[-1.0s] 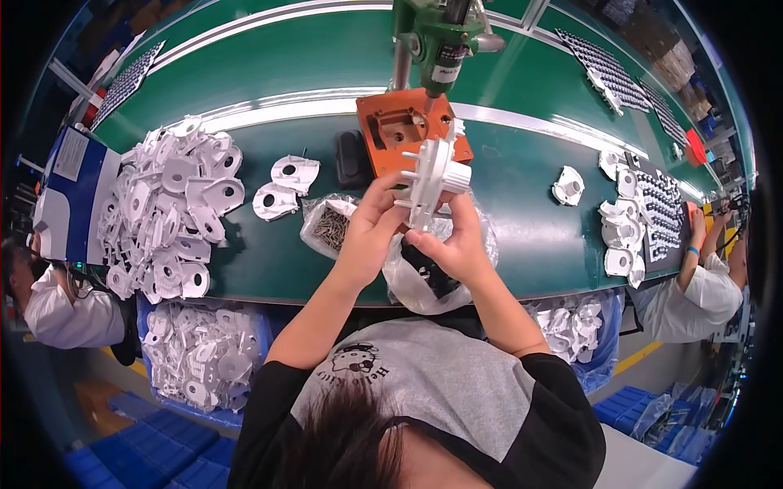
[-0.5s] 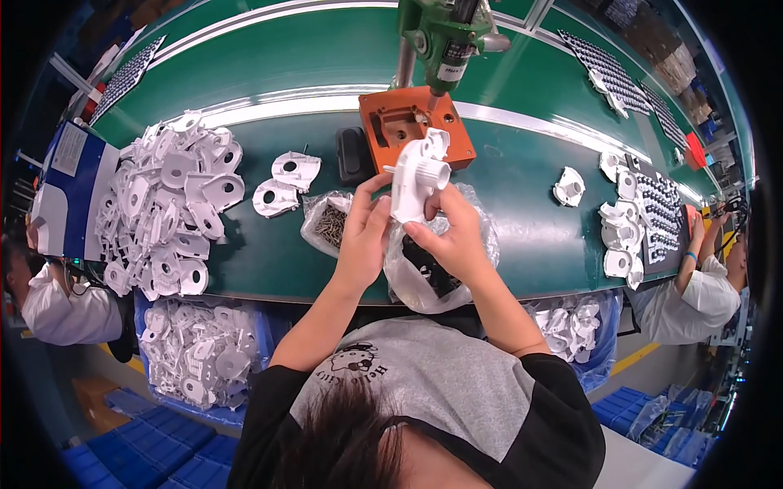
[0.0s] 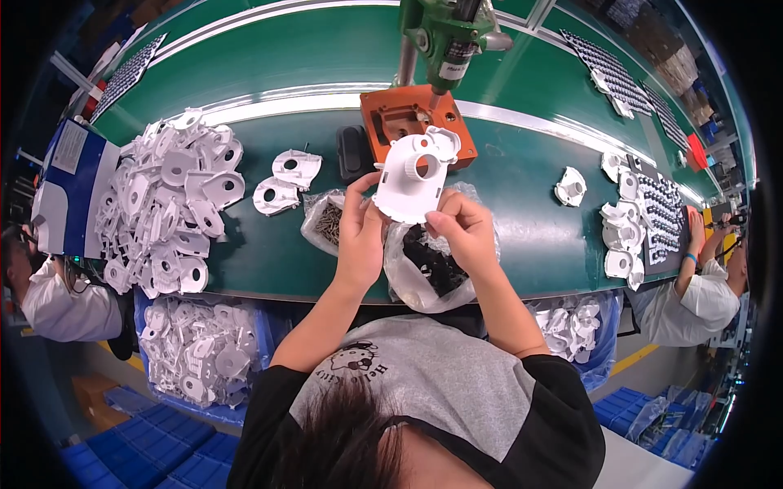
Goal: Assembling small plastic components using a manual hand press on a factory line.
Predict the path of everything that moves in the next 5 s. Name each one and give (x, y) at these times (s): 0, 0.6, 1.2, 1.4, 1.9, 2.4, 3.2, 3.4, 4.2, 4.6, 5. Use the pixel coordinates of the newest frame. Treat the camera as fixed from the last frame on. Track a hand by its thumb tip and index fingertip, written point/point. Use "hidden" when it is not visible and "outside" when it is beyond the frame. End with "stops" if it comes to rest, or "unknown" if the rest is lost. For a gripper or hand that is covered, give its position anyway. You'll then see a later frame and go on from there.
white plastic housing with round socket: (414, 177) (450, 218) (408, 234) (416, 228) (457, 198) (455, 201) (444, 199) (448, 198) (405, 123) (408, 116) (415, 119)
white plastic plate with pegs: (402, 181) (406, 182) (387, 171) (390, 169) (442, 199) (442, 204) (431, 204) (438, 204) hidden hidden hidden
left hand: (376, 196)/(377, 174) (382, 193)/(396, 180) (364, 182)/(387, 173) (368, 180)/(389, 170) (424, 218)/(429, 194) (425, 222)/(430, 200) (417, 213)/(419, 203) (431, 223)/(429, 207) (377, 109)/(375, 118) (384, 105)/(372, 98) (406, 149)/(396, 121)
right hand: (425, 218)/(441, 225) (457, 184)/(440, 184) (420, 264)/(400, 229) (423, 255)/(422, 202) (443, 200)/(468, 145) (451, 190)/(464, 154) (432, 184)/(450, 162) (448, 172)/(451, 162) (481, 218)/(481, 203) (470, 247)/(465, 237) (471, 243)/(469, 237)

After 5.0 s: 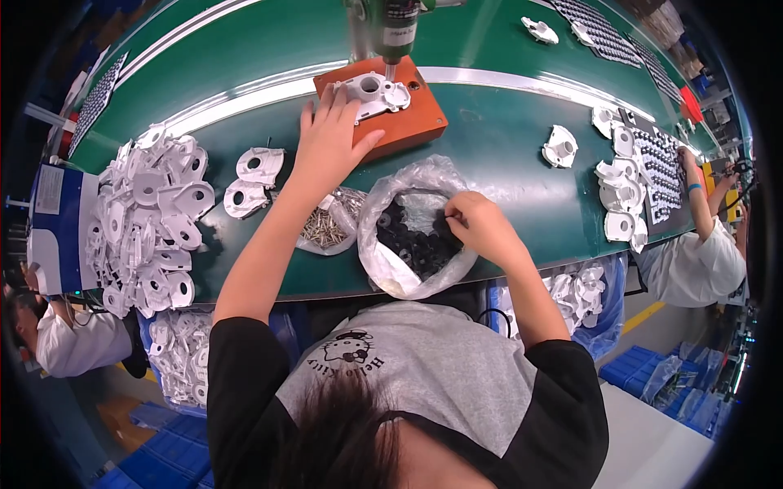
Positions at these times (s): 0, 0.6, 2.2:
small black plastic ring: (450, 216) (458, 156) (389, 91)
left hand: (370, 128)/(354, 100) (368, 121)/(365, 100) (394, 153)/(377, 114)
right hand: (454, 219)/(451, 213) (464, 159)/(455, 147) (415, 22)/(406, 7)

